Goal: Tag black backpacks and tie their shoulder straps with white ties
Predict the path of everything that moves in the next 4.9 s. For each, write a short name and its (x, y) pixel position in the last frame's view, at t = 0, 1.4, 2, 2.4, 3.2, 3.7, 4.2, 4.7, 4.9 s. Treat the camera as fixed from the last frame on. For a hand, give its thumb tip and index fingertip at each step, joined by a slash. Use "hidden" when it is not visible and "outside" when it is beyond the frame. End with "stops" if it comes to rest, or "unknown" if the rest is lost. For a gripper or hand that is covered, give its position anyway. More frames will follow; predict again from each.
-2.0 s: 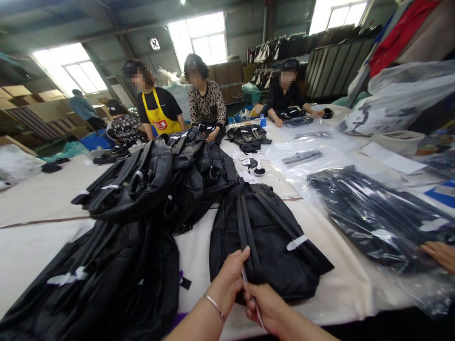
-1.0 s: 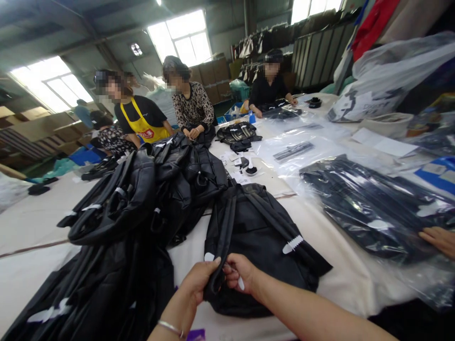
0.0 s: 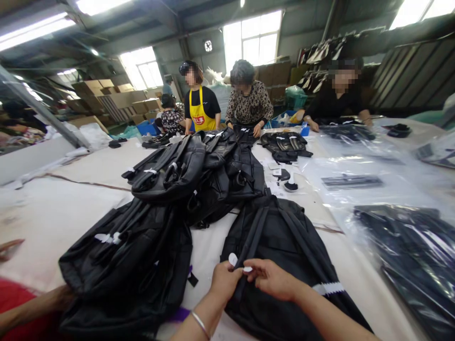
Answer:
white strap tie: (240, 265) (240, 267) (241, 268) (241, 267) (237, 269) (241, 265) (244, 266) (247, 269) (249, 272)
left hand: (243, 270)/(240, 274) (244, 268)/(245, 273) (245, 269)/(247, 268) (244, 273)/(249, 271) (243, 273)/(247, 276) (245, 273)/(249, 273) (249, 262)/(250, 275) (248, 258)/(249, 272) (249, 260)/(246, 275)
right hand: (257, 286)/(244, 274) (242, 268)/(235, 259) (243, 268)/(239, 266) (243, 265)/(239, 264) (236, 262)/(234, 267) (248, 263)/(253, 275) (253, 266)/(256, 278) (253, 267)/(258, 279) (249, 267)/(253, 275)

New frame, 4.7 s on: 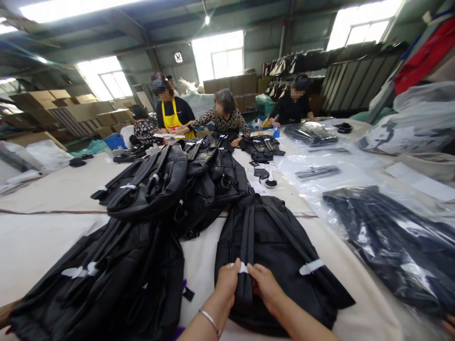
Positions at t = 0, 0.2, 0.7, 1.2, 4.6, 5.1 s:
black backpack: (272, 260) (272, 261) (273, 265) (273, 267) (284, 241) (283, 223)
white strap tie: (242, 268) (244, 270) (239, 261) (235, 260) hidden hidden
left hand: (242, 256)/(244, 270) (243, 258)/(242, 274) (243, 262)/(250, 275) (239, 275)/(238, 281) (243, 232)/(238, 225) (251, 209)/(253, 204)
right hand: (247, 264)/(253, 275) (244, 265)/(248, 272) (245, 257)/(247, 267) (254, 285)/(252, 277) unknown

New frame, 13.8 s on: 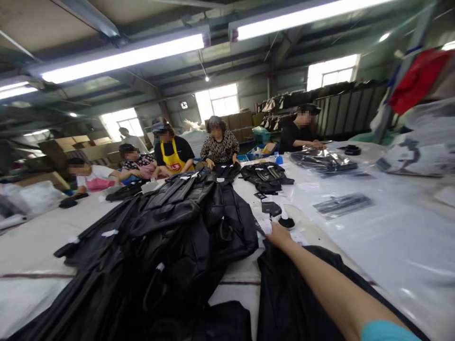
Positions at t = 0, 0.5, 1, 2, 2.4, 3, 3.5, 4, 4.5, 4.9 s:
bunch of black and white hang tags: hidden (263, 217) (237, 306) outside hidden hidden hidden outside outside outside

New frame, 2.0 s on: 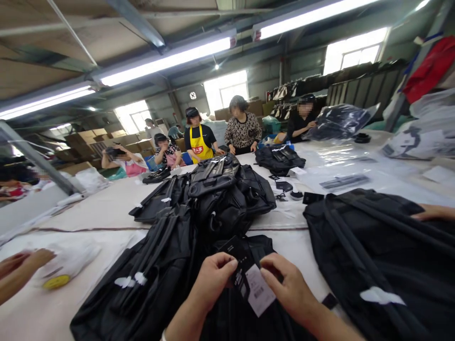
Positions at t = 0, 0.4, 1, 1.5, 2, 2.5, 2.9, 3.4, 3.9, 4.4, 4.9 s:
bunch of black and white hang tags: (252, 279) (247, 296) (251, 274) (250, 301) (265, 306) (258, 294) (255, 279) (257, 289) (251, 276) (250, 276) (255, 277)
left hand: (239, 261)/(238, 269) (239, 262)/(237, 270) (248, 258)/(247, 270) (231, 254)/(233, 259) (239, 291)/(242, 297) (248, 261)/(250, 267) (247, 240)/(247, 246) (243, 238)/(242, 238) (246, 238)/(253, 239) (248, 244)/(254, 247) (244, 236)/(246, 240)
right hand: (263, 275)/(259, 270) (252, 288)/(248, 293) (263, 310)/(252, 289) (246, 296)/(245, 266) (276, 300)/(262, 281) (251, 271)/(248, 274) (255, 256)/(252, 261) (261, 279)/(259, 284) (249, 244)/(252, 251) (249, 247)/(250, 251) (250, 249)/(253, 252)

